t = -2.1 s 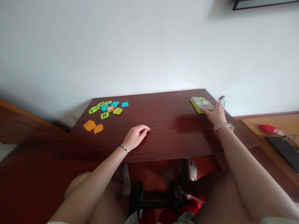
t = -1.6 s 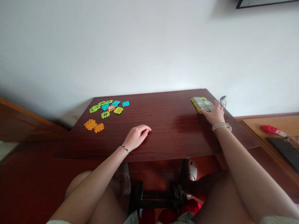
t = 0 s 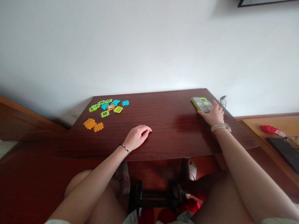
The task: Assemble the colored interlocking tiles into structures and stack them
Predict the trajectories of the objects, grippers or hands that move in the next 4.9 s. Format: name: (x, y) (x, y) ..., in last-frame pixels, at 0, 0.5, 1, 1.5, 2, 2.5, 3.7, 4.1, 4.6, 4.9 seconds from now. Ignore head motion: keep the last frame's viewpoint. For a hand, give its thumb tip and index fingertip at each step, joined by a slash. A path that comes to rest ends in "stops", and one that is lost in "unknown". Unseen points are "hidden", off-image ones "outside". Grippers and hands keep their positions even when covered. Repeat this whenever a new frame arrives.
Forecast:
orange interlocking tile: (98, 127) (98, 127) (98, 127) (98, 127) (98, 127) (98, 127) (98, 127) (99, 126) (111, 127) (119, 127)
orange interlocking tile: (91, 121) (91, 121) (91, 121) (91, 121) (91, 121) (91, 121) (91, 121) (93, 121) (96, 122) (97, 122)
left hand: (148, 131)/(151, 133) (149, 131)/(152, 133) (149, 131)/(152, 133) (149, 131)/(152, 133) (150, 132)/(153, 132) (150, 133)/(153, 132) (122, 121)/(120, 116) (99, 121)/(91, 118) (111, 123)/(103, 118) (120, 124)/(109, 117)
right hand: (197, 112)/(214, 102) (197, 111)/(214, 102) (196, 112)/(210, 100) (163, 133)/(159, 126) (156, 134)/(152, 129) stops

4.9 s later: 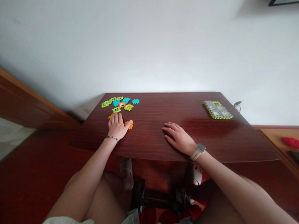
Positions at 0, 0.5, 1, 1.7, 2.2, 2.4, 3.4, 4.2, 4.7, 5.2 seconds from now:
orange interlocking tile: (129, 124) (146, 131) (152, 133) (163, 135) (163, 135) (162, 134) (162, 133) (163, 134) (166, 131) (165, 132)
left hand: (130, 121)/(120, 114) (149, 127)/(142, 118) (149, 137)/(154, 125) (162, 141)/(163, 129) (159, 139)/(160, 133) (158, 138)/(159, 132) (163, 140)/(163, 126) (166, 142)/(164, 129) (162, 138)/(165, 127) (161, 136)/(163, 130)
right hand: (166, 136)/(162, 130) (166, 135)/(161, 130) (166, 136)/(161, 130) (167, 136)/(164, 121) (166, 139)/(165, 131) (166, 137)/(165, 130) (167, 131)/(166, 125) (167, 140)/(164, 127) stops

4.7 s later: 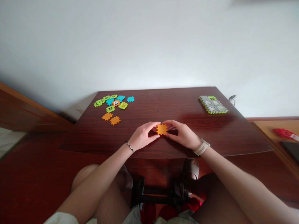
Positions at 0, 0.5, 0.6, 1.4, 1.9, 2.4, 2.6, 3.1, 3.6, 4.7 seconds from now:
orange interlocking tile: (115, 121) (115, 121) (115, 121) (115, 121) (119, 121) (127, 122) (134, 119) (155, 123) (157, 126) (154, 129)
left hand: (159, 135)/(162, 124) (158, 134)/(159, 127) (158, 134)/(159, 128) (131, 121)/(131, 115) (121, 123)/(120, 116) (128, 124)/(128, 115) (135, 124)/(136, 112) (156, 130)/(156, 115) (157, 132)/(160, 119) (154, 132)/(157, 128)
right hand: (166, 134)/(163, 125) (165, 133)/(161, 125) (166, 133)/(161, 125) (167, 132)/(161, 125) (166, 132)/(160, 124) (166, 132)/(160, 124) (165, 131)/(160, 122) (161, 132)/(159, 117) (162, 131)/(159, 121) (162, 133)/(159, 120)

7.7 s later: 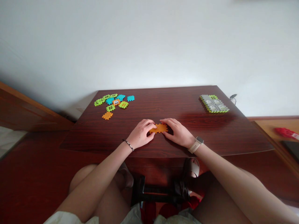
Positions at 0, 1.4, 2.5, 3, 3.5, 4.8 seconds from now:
left hand: (153, 132)/(157, 130) (154, 129)/(157, 123) (160, 131)/(160, 132) (160, 129)/(159, 127) (159, 129)/(155, 130) (160, 130)/(160, 129)
right hand: (164, 132)/(159, 122) (163, 133)/(157, 121) (161, 133)/(162, 134) (163, 129)/(164, 124) (162, 132)/(164, 131) (162, 132)/(161, 129)

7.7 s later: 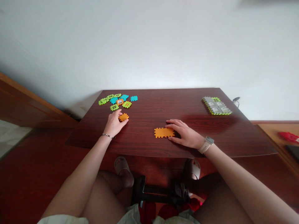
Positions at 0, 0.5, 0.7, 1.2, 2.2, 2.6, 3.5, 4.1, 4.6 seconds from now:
orange interlocking tile: (123, 117) (143, 118) (150, 122) (156, 126) (153, 127) stops
left hand: (127, 120)/(122, 111) (143, 123)/(146, 109) (151, 127)/(154, 112) (156, 131)/(159, 118) (154, 132)/(156, 127) (154, 131)/(156, 129) stops
right hand: (169, 138)/(165, 128) (169, 134)/(166, 125) (170, 134)/(165, 124) (168, 134)/(164, 123) stops

